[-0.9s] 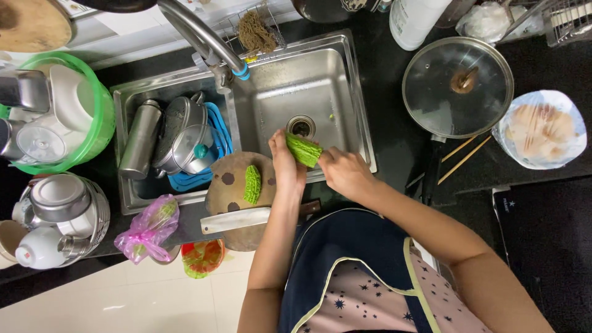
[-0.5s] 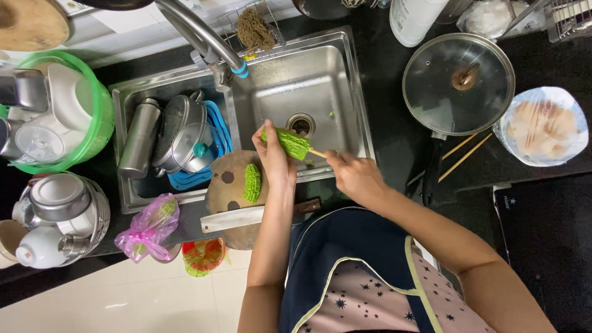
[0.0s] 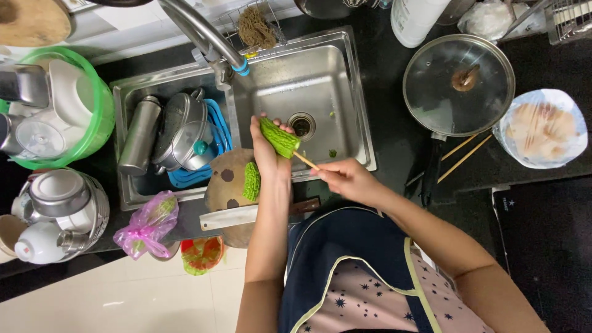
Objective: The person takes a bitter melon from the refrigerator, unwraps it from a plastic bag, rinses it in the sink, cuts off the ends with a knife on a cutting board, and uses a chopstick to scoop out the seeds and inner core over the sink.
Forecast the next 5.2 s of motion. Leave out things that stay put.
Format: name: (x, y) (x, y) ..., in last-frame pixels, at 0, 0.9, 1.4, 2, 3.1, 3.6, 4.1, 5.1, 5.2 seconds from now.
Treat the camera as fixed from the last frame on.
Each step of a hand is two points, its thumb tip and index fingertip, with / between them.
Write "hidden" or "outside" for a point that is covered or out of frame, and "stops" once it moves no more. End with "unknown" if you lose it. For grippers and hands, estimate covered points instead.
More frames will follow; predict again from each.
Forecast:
bitter melon half: (279, 138) (288, 138) (288, 142) (277, 139) (274, 142) (289, 146) (288, 146) (274, 144) (280, 144)
wooden chopstick: (307, 162) (319, 148) (309, 162) (310, 163) (312, 160) (316, 160) (310, 159) (303, 167) (305, 166)
left hand: (255, 119)/(266, 118) (254, 121)/(278, 116) (263, 114)/(273, 119) (256, 117)/(270, 121) (259, 126)/(275, 126) (268, 124)/(280, 128) (273, 123)/(284, 127) (262, 122)/(275, 123) (264, 122)/(277, 123)
right hand: (323, 176)/(314, 175) (340, 167)/(327, 144) (317, 173)/(309, 173) (328, 179)/(320, 172) (346, 182)/(335, 163) (344, 179)/(328, 156) (335, 182)/(322, 157) (330, 197)/(323, 169) (326, 192)/(321, 167)

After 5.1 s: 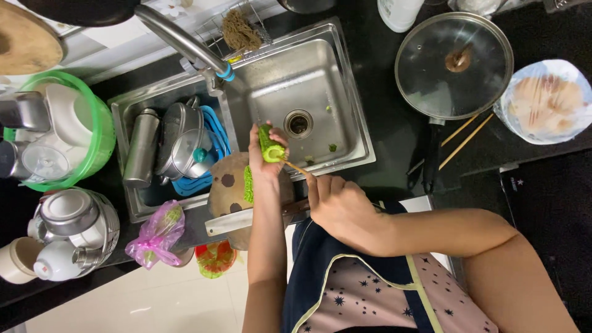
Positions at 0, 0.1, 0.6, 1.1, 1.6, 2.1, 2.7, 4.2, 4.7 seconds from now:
bitter melon half: (270, 145) (276, 145) (272, 145) (272, 145) (275, 147) (273, 144) (282, 140) (284, 138) (266, 136)
wooden chopstick: (296, 167) (298, 166) (291, 161) (290, 160) (293, 166) (292, 164) hidden (303, 145) (308, 160)
right hand: (325, 195)/(316, 167) (321, 191)/(315, 165) (310, 185)/(304, 164) (310, 189)/(309, 171) (310, 188)/(312, 174) (309, 188)/(303, 166) (311, 167)/(307, 148) (333, 170)/(311, 141) (349, 168)/(324, 157)

